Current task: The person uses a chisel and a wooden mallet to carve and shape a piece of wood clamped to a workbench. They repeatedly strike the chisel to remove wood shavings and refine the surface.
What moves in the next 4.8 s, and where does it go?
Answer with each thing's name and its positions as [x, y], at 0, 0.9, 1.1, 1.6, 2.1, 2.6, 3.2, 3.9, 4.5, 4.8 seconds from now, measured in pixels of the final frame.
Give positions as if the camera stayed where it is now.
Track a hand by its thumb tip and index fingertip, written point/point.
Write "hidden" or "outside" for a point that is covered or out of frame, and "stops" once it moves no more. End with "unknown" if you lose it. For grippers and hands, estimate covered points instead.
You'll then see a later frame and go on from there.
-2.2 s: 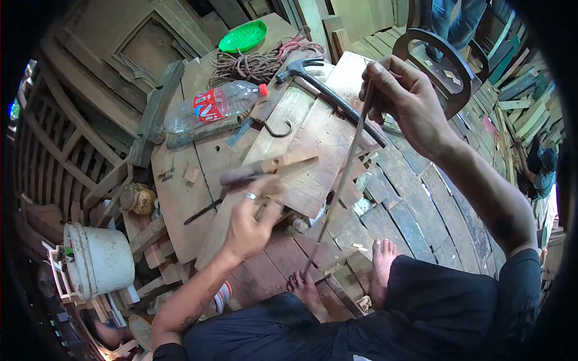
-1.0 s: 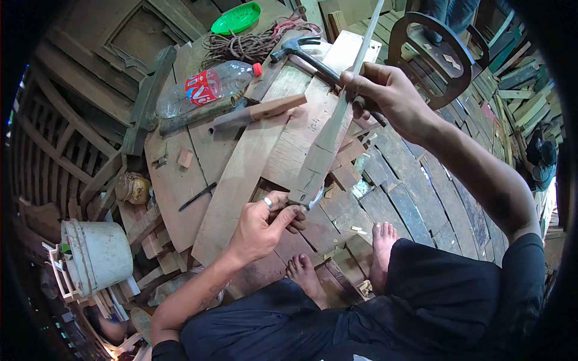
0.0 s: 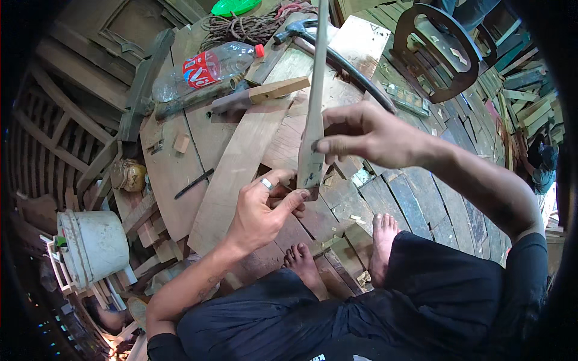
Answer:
thin tapered wooden strip: [317, 90] [312, 34] [316, 21] [292, 27] [275, 146] [325, 90] [255, 116] [302, 164] [313, 146] [315, 153]
left hand: [301, 194]/[300, 177] [309, 212]/[313, 204] [311, 208]/[314, 202] [308, 209]/[311, 203] [286, 194]/[290, 174] [286, 186]/[290, 189] [304, 183]/[303, 181] [274, 181]/[271, 168] [274, 185]/[268, 189] [275, 189]/[271, 191]
right hand: [319, 147]/[312, 146] [365, 91]/[367, 89] [360, 87]/[371, 107] [348, 111]/[370, 131] [372, 116]/[374, 108] [380, 66]/[387, 26] [333, 162]/[336, 169] [366, 156]/[373, 145] [382, 99]/[381, 93] [379, 108]/[378, 101]

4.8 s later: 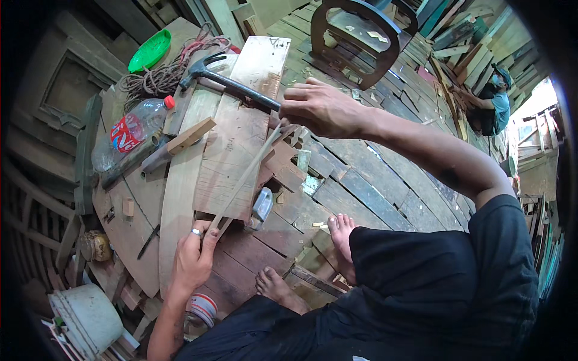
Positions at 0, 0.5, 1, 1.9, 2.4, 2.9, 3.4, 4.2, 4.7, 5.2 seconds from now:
thin tapered wooden strip: [238, 187] [242, 176] [242, 182] [238, 178] [233, 179] [233, 181] [243, 189] [250, 194] [243, 193] [209, 181]
left hand: [215, 229]/[214, 231] [219, 230]/[223, 234] [220, 232]/[227, 238] [218, 235]/[223, 234] [216, 235]/[221, 229] [219, 236]/[228, 235] [232, 243]/[231, 244] [235, 242]/[239, 248] [230, 241]/[232, 244] [200, 232]/[197, 208]
right hand: [288, 123]/[285, 116] [285, 110]/[278, 102] [288, 116]/[280, 109] [272, 96]/[265, 92] [268, 98]/[265, 97] [269, 101]/[262, 94] [271, 97]/[267, 105] [281, 111]/[286, 115] [283, 116]/[291, 107] [349, 113]/[344, 108]

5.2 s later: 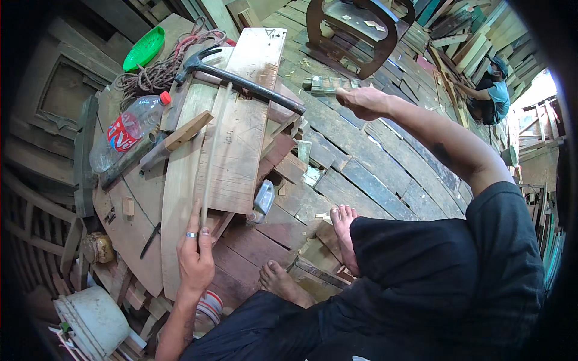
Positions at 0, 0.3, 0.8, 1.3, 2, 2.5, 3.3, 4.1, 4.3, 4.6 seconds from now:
thin tapered wooden strip: [209, 176] [225, 190] [226, 187] [227, 188] [226, 189] [223, 190] [221, 185] [227, 194] [226, 191] [229, 203]
wooden sanding stick with dark tip: [177, 139] [177, 139] [177, 139] [177, 139] [177, 139] [177, 139] [177, 139] [172, 144] [177, 138] [225, 142]
left hand: [202, 228]/[198, 203] [217, 238]/[214, 211] [216, 237]/[215, 213] [218, 237]/[216, 216] [217, 236]/[214, 213] [215, 236]/[212, 211] [213, 232]/[210, 208] [221, 234]/[216, 209] [220, 237]/[218, 219] [223, 238]/[226, 232]
right hand: [349, 103]/[344, 97] [348, 113]/[337, 111] [339, 115]/[333, 112] [345, 119]/[334, 115] [341, 124]/[336, 119] [344, 122]/[337, 116] [278, 96]/[274, 83] [194, 141]/[178, 130] [196, 144]/[175, 130] [248, 155]/[222, 129]

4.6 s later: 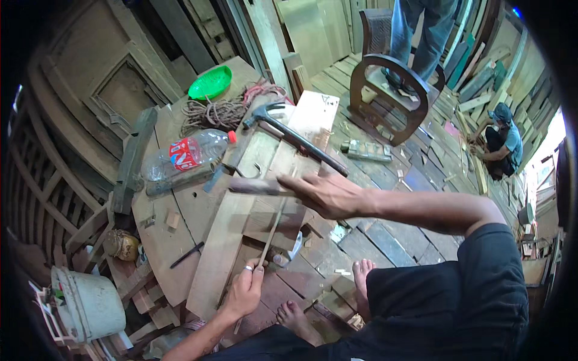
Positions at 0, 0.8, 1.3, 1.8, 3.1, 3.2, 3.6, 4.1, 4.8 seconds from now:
thin tapered wooden strip: [269, 239] [273, 228] [270, 227] [269, 231] [269, 232] [265, 229] [267, 223] [269, 228] [268, 229]
wooden sanding stick with dark tip: [280, 187] [299, 235] [308, 194] [297, 192] [304, 181] [294, 210] [286, 239] [298, 187] [294, 214]
left hand: [257, 268]/[260, 264] [258, 264]/[262, 266] [260, 262]/[264, 264] [261, 262]/[266, 260] [267, 262]/[270, 262] [266, 262]/[270, 263] [267, 263]/[270, 263] [268, 261]/[272, 258] [264, 260]/[265, 262]
right hand: [296, 202]/[279, 175] [325, 233]/[297, 222] [325, 209]/[303, 186] [315, 207]/[295, 181] [322, 209]/[295, 186] [316, 221]/[290, 201] [319, 228]/[289, 219] [321, 202]/[294, 183] [313, 226]/[291, 211]

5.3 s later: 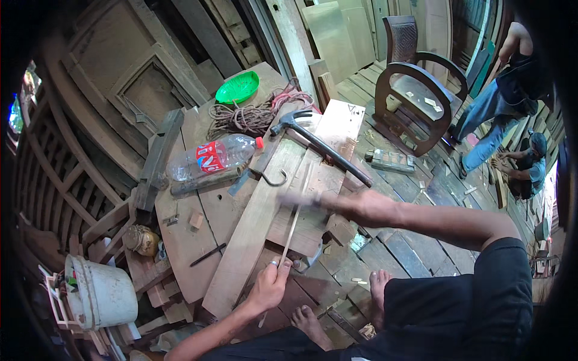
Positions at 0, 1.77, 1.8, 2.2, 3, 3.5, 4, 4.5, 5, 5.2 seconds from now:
wooden sanding stick with dark tip: [323, 201] [309, 250] [311, 248] [325, 197] [313, 190] [307, 243] [323, 177] [309, 224] [321, 199] [326, 184]
right hand: [346, 219]/[321, 206] [339, 237]/[314, 225] [343, 230]/[318, 217] [346, 217]/[329, 199] [335, 210]/[331, 191] [342, 235]/[319, 221] [345, 204]/[326, 183] [343, 218]/[317, 204] [345, 217]/[320, 201] [346, 213]/[323, 197]

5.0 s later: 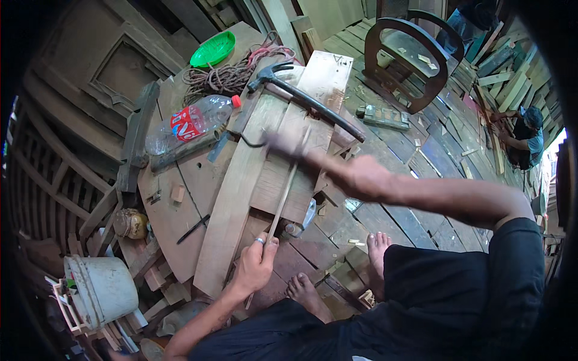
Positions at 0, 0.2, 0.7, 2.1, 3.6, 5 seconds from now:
thin tapered wooden strip: [281, 206] [284, 204] [264, 186] [209, 179] [209, 179] hidden
wooden sanding stick with dark tip: [312, 155] [316, 138] [306, 90] [414, 136] [330, 81] [314, 110]
long curved wooden plank: [235, 185] [235, 185] [235, 185] [235, 185] [236, 163] [224, 166]
left hand: [276, 240]/[272, 245] [276, 240]/[273, 243] [259, 228]/[255, 230] [278, 225]/[267, 181] [224, 221]/[216, 193] [211, 204]/[191, 179]
right hand: [340, 175]/[311, 157] [341, 171]/[314, 152] [340, 125]/[327, 84] [421, 136]/[426, 133] [346, 98]/[351, 91] [339, 131]/[338, 111]

